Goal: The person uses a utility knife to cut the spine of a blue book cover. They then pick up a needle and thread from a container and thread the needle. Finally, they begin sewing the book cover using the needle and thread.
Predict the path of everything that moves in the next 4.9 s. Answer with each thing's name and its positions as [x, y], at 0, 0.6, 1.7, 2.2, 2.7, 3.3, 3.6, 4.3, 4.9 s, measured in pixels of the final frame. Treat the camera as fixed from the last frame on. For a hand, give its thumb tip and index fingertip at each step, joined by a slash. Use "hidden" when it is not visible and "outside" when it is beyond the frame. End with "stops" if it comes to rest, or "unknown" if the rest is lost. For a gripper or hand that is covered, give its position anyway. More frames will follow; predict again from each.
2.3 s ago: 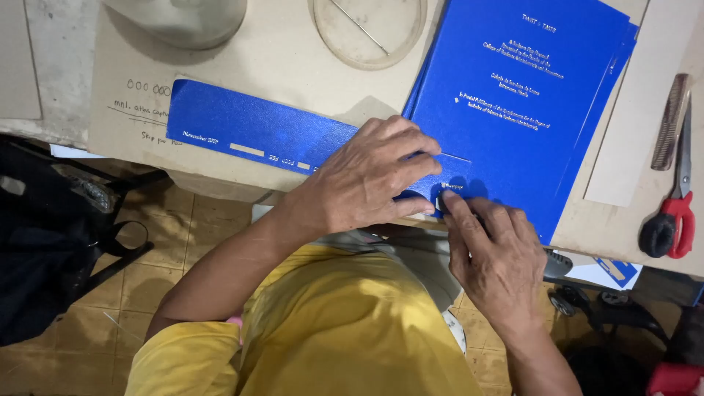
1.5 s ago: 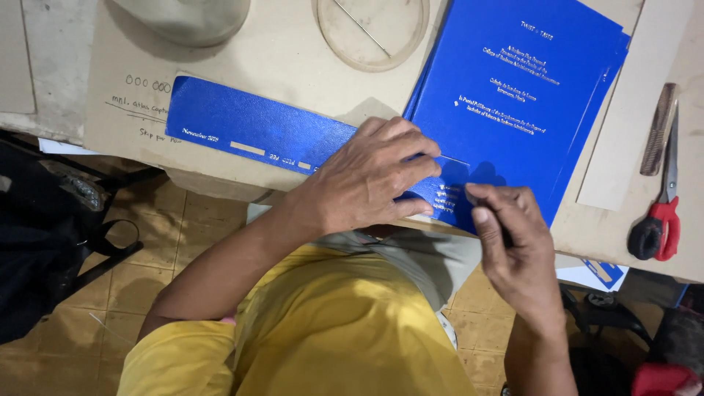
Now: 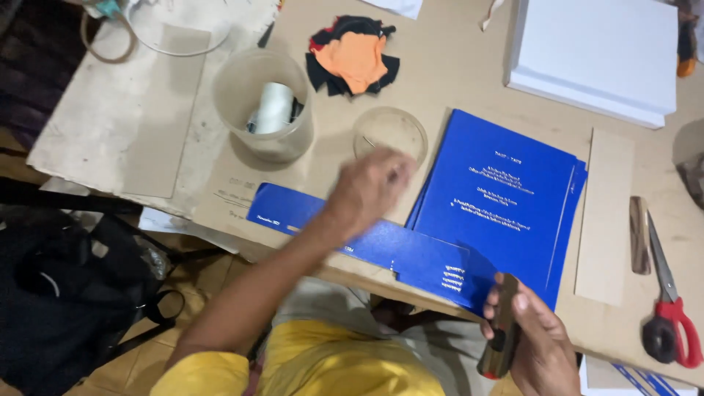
left hand: [405, 169]/[409, 176] [387, 137]/[379, 146] [388, 118]/[384, 121] [435, 276]/[445, 236] [435, 281]/[441, 251] stops
right hand: [517, 298]/[495, 280] [518, 298]/[500, 279] [520, 306]/[510, 280] [479, 309]/[479, 294] [457, 300]/[458, 286] stops

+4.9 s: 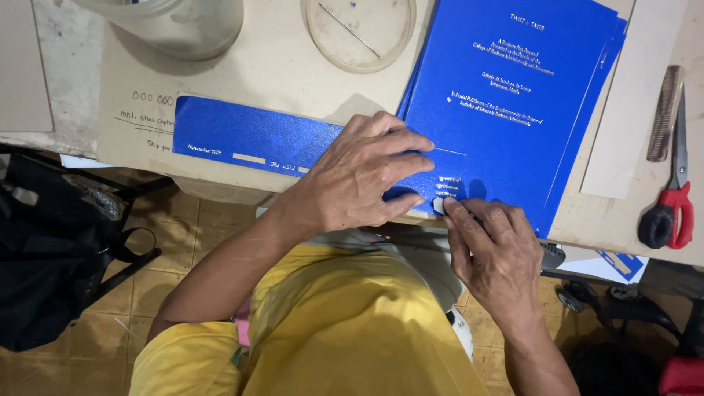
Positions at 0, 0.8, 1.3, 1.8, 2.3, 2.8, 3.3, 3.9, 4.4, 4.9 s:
black utility knife: [502, 233] [498, 238] [514, 233] [479, 246] [479, 246] [514, 235] [517, 225] [518, 227] [527, 246] [501, 243]
left hand: [422, 199]/[430, 165] [422, 195]/[430, 165] [422, 194]/[432, 164] [477, 202]/[478, 189] [470, 194]/[469, 197] [360, 0]/[364, 18] [359, 4]/[374, 9] outside [430, 203]/[436, 164] [425, 196]/[438, 172]
right hand: [447, 215]/[448, 201] [450, 224]/[443, 193] [487, 216]/[480, 189] [490, 221]/[479, 192] [486, 222]/[475, 191] [542, 206]/[528, 183] [539, 204]/[520, 188] [542, 205]/[524, 187] [498, 225]/[502, 207] [449, 224]/[452, 209]

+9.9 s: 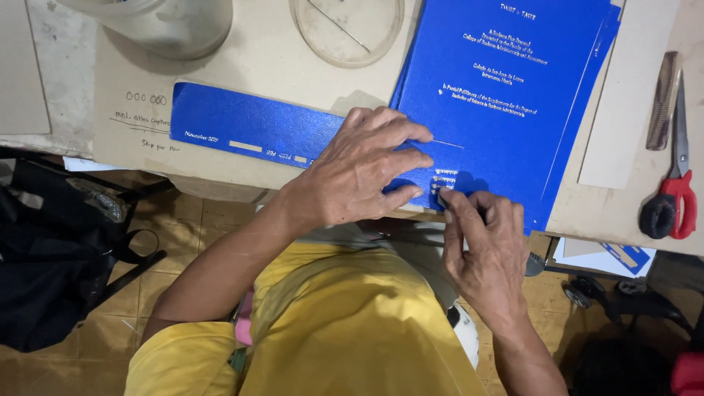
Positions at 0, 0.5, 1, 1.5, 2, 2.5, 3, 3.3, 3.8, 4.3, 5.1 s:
black utility knife: [491, 233] [482, 247] [483, 244] [540, 247] [608, 163] [608, 161] [600, 148] [600, 148] [605, 158] [609, 166] [607, 163]
left hand: [418, 189]/[427, 165] [469, 203]/[483, 182] [476, 199]/[486, 190] [431, 181]/[427, 178] [351, 138]/[354, 143] [339, 135]/[339, 125] [333, 124]/[331, 126] [335, 128]/[340, 128] [324, 87]/[331, 91] [349, 2]/outside [432, 91]/[440, 90]
right hand: [453, 212]/[448, 189] [496, 220]/[479, 190] [488, 219]/[479, 191] [516, 228]/[521, 191] [600, 135]/[606, 127] [600, 133]/[602, 120] [367, 45]/[349, 15] [346, 16]/[335, 19] [598, 104]/[601, 96] [604, 164]/[625, 148] [600, 161]/[613, 147]

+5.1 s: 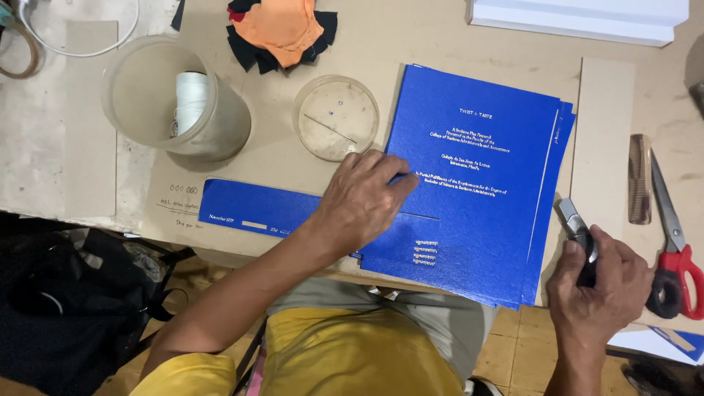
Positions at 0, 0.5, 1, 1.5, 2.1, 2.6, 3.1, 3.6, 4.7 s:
left hand: [403, 184]/[411, 183] [373, 184]/[369, 186] [389, 158]/[387, 163] [441, 139]/[454, 141] [451, 150]/[453, 159] [452, 161]/[459, 158] [457, 166]/[463, 162] [457, 176]/[465, 174] [455, 177]/[460, 174]
right hand: [580, 241]/[591, 228] [577, 239]/[589, 232] [580, 240]/[591, 233] [579, 241]/[596, 226] [557, 224]/[567, 215] [461, 166]/[458, 155] [471, 167]/[468, 163] [470, 184]/[465, 182] [471, 192]/[464, 190]

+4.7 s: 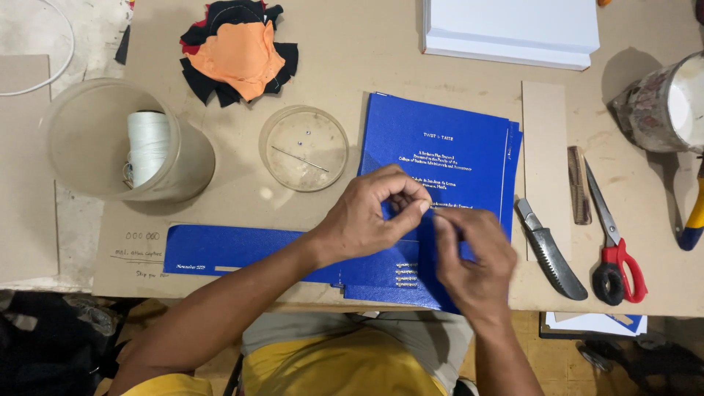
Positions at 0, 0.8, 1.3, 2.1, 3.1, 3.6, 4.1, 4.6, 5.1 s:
black utility knife: [550, 253] [479, 294] [445, 283] [436, 280] [436, 279] [434, 281] stops
left hand: [424, 204]/[428, 200] [429, 220]/[438, 219] [429, 216]/[436, 217] [427, 219]/[434, 223] [427, 219]/[434, 221] [428, 221]/[435, 223] stops
right hand: [439, 215]/[433, 214] [490, 274]/[478, 245] [453, 255]/[444, 225] [450, 247]/[435, 218] [446, 247]/[434, 220] [445, 251]/[440, 220] [448, 258]/[439, 230] stops

